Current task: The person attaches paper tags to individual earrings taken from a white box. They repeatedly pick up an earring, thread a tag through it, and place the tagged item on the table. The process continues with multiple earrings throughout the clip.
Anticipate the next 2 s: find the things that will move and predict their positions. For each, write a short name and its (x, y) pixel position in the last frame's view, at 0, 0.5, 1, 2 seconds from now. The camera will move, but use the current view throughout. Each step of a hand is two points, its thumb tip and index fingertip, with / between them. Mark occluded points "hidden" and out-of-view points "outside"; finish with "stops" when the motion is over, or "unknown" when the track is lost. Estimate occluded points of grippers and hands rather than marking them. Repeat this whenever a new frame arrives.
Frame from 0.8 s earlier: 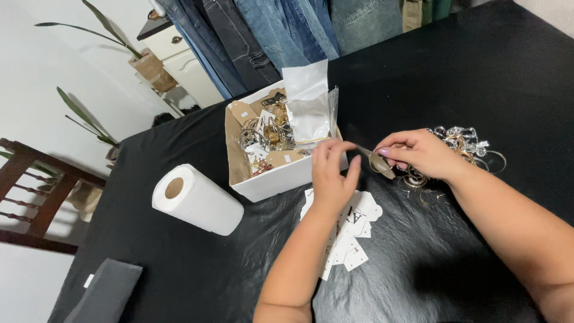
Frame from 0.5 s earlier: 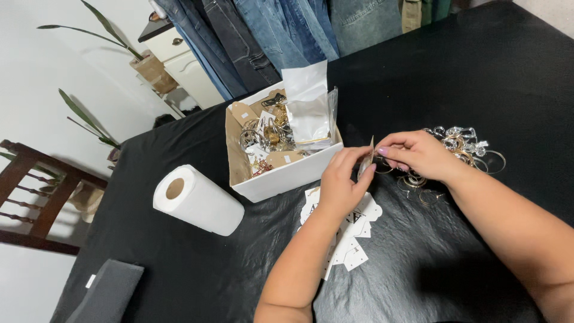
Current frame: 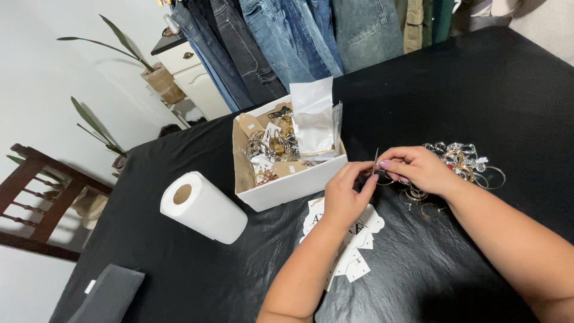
brown cardboard earring card: (374, 167) (378, 175) (380, 180) (345, 171)
thin metal hoop earring: (386, 176) (391, 174) (390, 177) (406, 162)
left hand: (375, 176)/(374, 165) (371, 181)/(371, 177) (374, 181)/(374, 166) (342, 174)/(346, 169)
right hand: (382, 162)/(375, 167) (384, 159)/(378, 161) (385, 162)/(378, 166) (418, 153)/(411, 157)

